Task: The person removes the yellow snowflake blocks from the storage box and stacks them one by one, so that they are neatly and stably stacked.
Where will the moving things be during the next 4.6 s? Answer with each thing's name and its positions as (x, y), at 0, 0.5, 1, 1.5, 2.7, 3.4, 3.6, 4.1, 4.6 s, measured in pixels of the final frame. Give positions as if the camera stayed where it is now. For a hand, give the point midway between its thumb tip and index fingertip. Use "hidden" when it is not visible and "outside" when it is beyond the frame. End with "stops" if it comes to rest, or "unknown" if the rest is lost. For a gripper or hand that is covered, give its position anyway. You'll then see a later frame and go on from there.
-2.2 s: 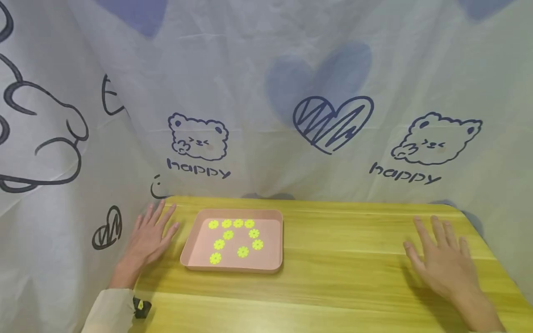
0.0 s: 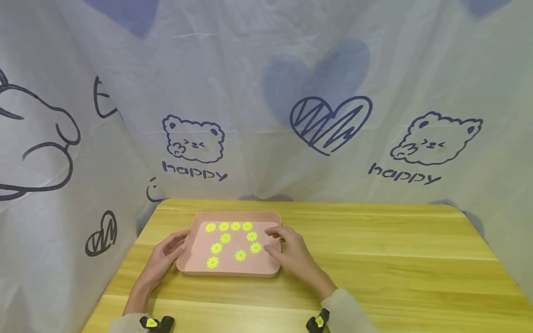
yellow snowflake block: (256, 248) (256, 248) (255, 247) (254, 250) (267, 235) (278, 235) (284, 233) (300, 236) (301, 241)
right hand: (263, 236) (256, 239) (252, 243) (252, 245) (264, 229) (275, 231) (282, 230) (296, 233) (297, 238)

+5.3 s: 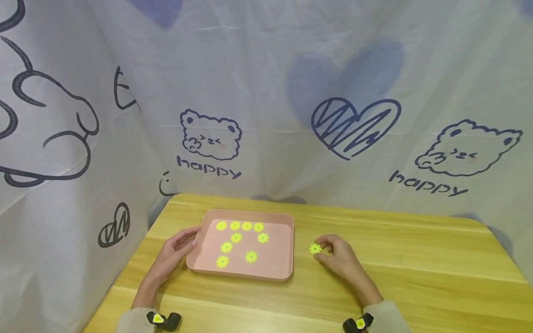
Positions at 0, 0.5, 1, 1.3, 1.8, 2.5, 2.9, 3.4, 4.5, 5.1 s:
yellow snowflake block: (252, 257) (252, 257) (252, 257) (252, 257) (252, 257) (252, 257) (252, 257) (252, 257) (252, 255) (252, 244)
right hand: (312, 245) (312, 245) (312, 245) (312, 245) (314, 235) (278, 238) (265, 241) (253, 246) (250, 249) (250, 237)

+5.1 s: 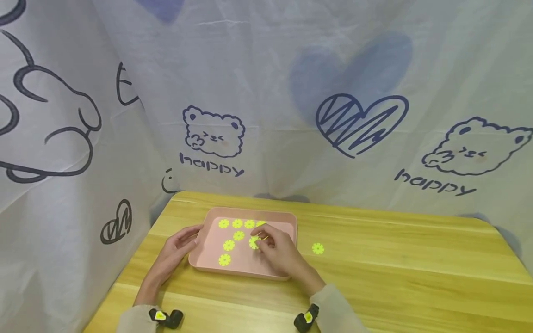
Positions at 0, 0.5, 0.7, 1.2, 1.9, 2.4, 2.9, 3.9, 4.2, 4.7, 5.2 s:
yellow snowflake block: (255, 242) (262, 239) (266, 239) (276, 241) (302, 242) (321, 239) (321, 242) (319, 246) stops
right hand: (253, 235) (260, 236) (264, 236) (274, 239) (298, 239) (316, 235) (317, 238) (314, 242) stops

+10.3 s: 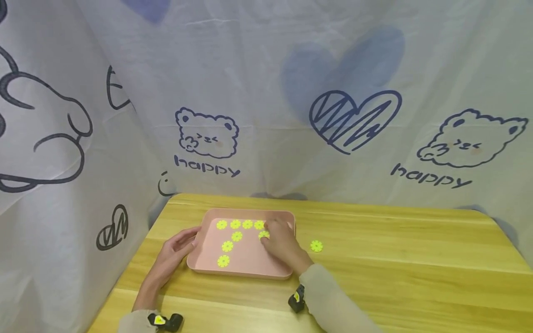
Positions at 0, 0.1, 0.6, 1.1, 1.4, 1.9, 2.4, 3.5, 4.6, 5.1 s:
yellow snowflake block: (264, 236) (264, 236) (262, 235) (264, 232) (267, 231) (272, 234) (279, 236) (304, 238) (321, 241) (318, 243)
right hand: (262, 230) (263, 230) (260, 231) (262, 228) (265, 227) (271, 231) (277, 234) (300, 235) (315, 237) (313, 240)

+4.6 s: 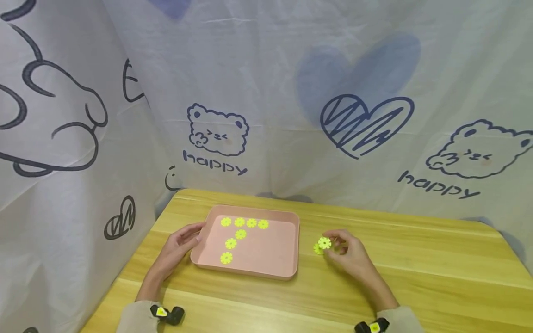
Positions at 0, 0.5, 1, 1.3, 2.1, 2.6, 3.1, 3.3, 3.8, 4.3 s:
right hand: (319, 240) (317, 242) (316, 243) (315, 243) (315, 244) (315, 244) (315, 241) (314, 236) (292, 237) (264, 238)

